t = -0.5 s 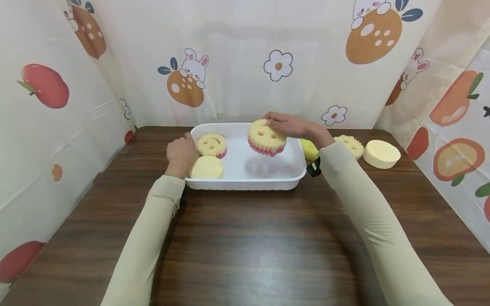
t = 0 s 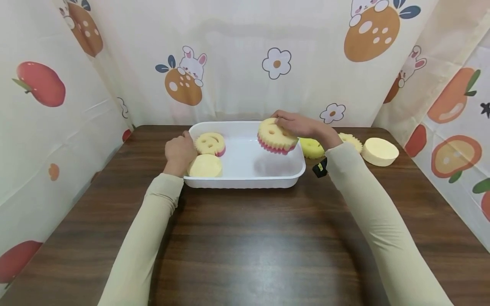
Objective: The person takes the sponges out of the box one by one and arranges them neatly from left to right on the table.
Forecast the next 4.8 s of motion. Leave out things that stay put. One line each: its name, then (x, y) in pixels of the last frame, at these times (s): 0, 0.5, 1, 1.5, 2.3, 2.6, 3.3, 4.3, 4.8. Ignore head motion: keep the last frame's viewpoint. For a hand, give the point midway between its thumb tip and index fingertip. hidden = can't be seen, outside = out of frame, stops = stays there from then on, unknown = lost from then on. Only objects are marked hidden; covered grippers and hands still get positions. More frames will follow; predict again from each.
yellow and pink smiley sponge: (277, 136) (286, 138) (297, 141) (309, 144) (317, 150) (319, 151) (326, 157) (323, 166) (322, 168)
right hand: (273, 121) (282, 121) (294, 126) (306, 128) (315, 134) (318, 135) (325, 140) (323, 152) (323, 154)

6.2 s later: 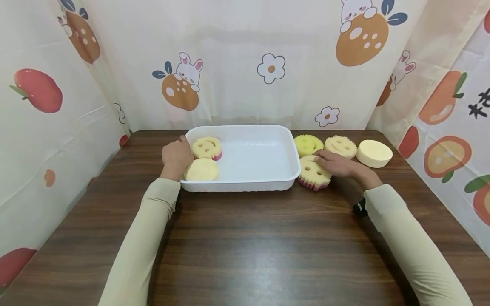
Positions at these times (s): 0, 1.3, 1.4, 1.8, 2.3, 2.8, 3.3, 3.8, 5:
right hand: (315, 159) (319, 156) (319, 155) (318, 151) (317, 148) (313, 142) (305, 135) (297, 129) (279, 123)

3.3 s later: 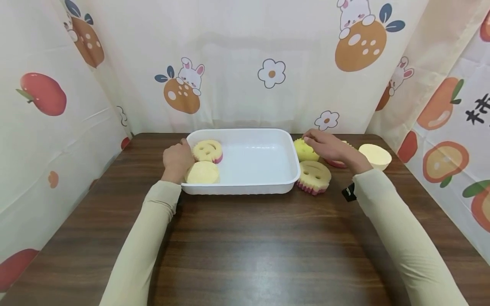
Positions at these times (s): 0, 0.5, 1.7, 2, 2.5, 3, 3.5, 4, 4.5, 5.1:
right hand: (305, 139) (297, 133) (278, 127) (275, 126) (267, 126) (260, 124) (251, 122) (244, 123) (238, 125) (235, 127)

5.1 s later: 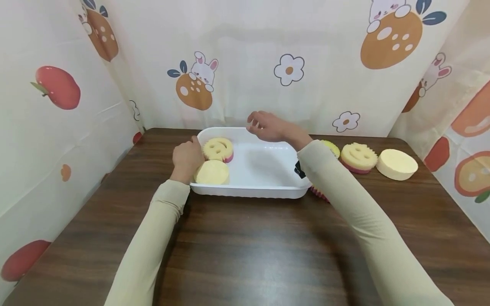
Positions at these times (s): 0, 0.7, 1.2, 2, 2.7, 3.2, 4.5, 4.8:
right hand: (247, 126) (243, 131) (239, 135) (235, 138) (234, 139) (231, 141) (222, 143) (221, 145)

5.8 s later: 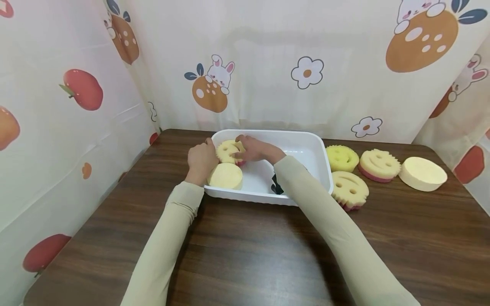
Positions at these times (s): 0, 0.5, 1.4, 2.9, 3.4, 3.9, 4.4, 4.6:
yellow and pink smiley sponge: (230, 153) (231, 151) (230, 152) (238, 146) (239, 140) (242, 136) (251, 132) (256, 131)
right hand: (234, 148) (235, 146) (236, 144) (246, 135) (248, 130) (251, 125) (259, 121) (264, 120)

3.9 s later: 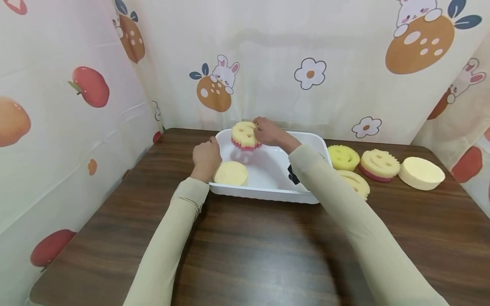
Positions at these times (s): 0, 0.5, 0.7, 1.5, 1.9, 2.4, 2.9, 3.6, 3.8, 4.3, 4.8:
yellow and pink smiley sponge: (246, 135) (254, 132) (259, 131) (275, 130) (285, 132) (300, 136) (308, 136) (325, 143) (332, 144) (348, 150) (360, 157)
right hand: (255, 125) (263, 121) (268, 120) (284, 119) (295, 120) (310, 123) (320, 123) (338, 130) (346, 132) (363, 134) (374, 144)

